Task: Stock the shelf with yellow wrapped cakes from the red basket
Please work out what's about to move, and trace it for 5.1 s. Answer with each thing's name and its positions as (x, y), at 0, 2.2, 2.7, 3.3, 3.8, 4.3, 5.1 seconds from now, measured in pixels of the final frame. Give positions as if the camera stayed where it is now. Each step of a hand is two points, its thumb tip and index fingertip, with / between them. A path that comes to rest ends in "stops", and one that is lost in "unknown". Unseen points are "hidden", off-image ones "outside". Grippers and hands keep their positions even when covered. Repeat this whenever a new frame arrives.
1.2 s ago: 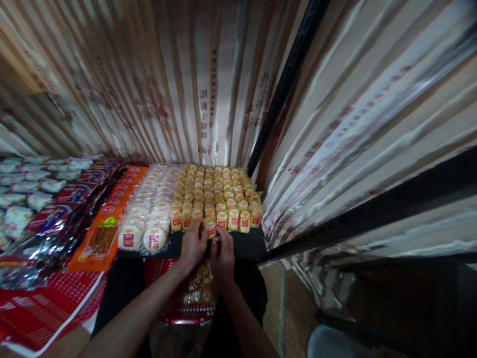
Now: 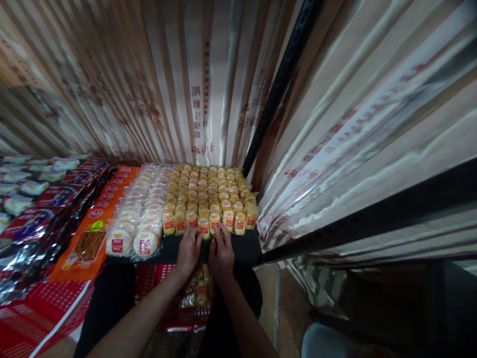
yellow wrapped cake: hidden hidden hidden (181, 283) (188, 264) (187, 234) (190, 231)

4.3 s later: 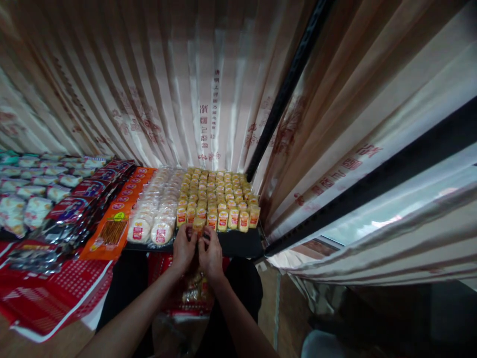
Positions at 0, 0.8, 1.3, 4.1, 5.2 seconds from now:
yellow wrapped cake: hidden hidden hidden (184, 279) (185, 233)
left hand: (195, 232)/(193, 227) (197, 229)/(194, 230) (199, 230)/(198, 233) (181, 286)/(186, 271) (183, 237)/(182, 230)
right hand: (203, 239)/(204, 226) (214, 234)/(212, 225) (214, 237)/(210, 227) (191, 277)/(187, 269) (198, 241)/(197, 226)

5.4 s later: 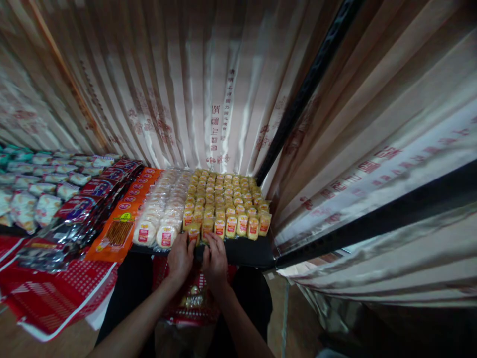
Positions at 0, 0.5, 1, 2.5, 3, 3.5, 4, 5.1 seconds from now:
yellow wrapped cake: hidden hidden hidden hidden hidden (185, 270) (185, 276) (180, 246)
right hand: (209, 247)/(205, 234) (212, 247)/(208, 233) (210, 247)/(207, 232) (191, 288)/(189, 287) unknown

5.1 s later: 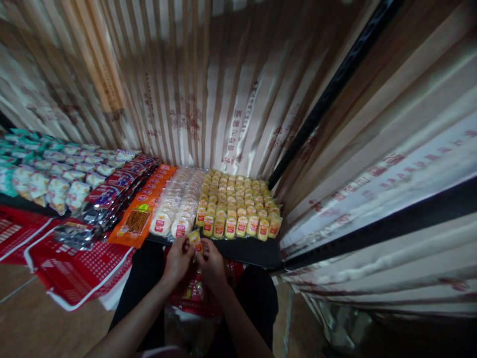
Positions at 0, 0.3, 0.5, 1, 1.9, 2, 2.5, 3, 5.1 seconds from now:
yellow wrapped cake: (194, 239) (195, 232) (195, 229) (198, 226) stops
left hand: (193, 245)/(190, 238) (191, 234)/(191, 228) (192, 231)/(192, 224) (194, 226)/(194, 219) (198, 233)/(199, 225) (199, 234)/(200, 224) (200, 238)/(203, 224) (200, 241)/(202, 227) unknown
right hand: (198, 252)/(198, 242) (203, 241)/(201, 229) (206, 240)/(205, 226) (211, 240)/(208, 227) stops

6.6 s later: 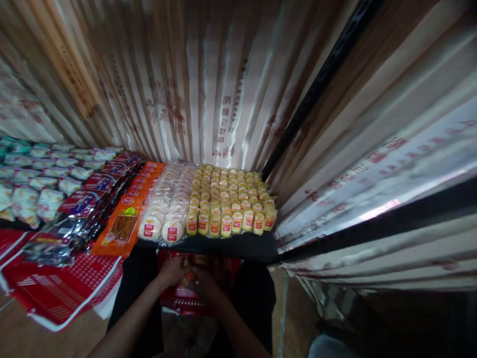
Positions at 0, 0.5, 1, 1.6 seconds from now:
yellow wrapped cake: (187, 265) (215, 265) (249, 245) (250, 229)
left hand: (187, 267)/(187, 264) (215, 272)/(216, 265) (243, 247)/(242, 238) (246, 249)/(252, 238)
right hand: (189, 285)/(187, 279) (217, 283)/(215, 279) (247, 254)/(245, 250) (254, 237)/(254, 230)

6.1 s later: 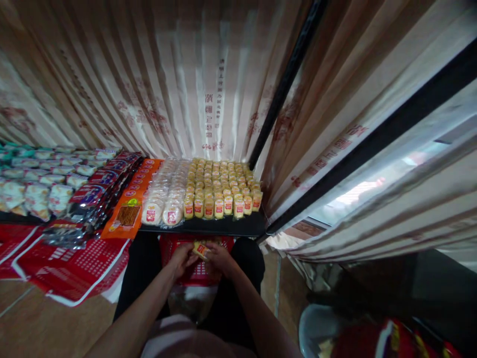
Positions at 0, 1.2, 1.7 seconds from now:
yellow wrapped cake: (201, 251) (246, 222) (258, 216)
left hand: (194, 247)/(195, 244) (244, 234)/(240, 230) (244, 226)/(251, 221)

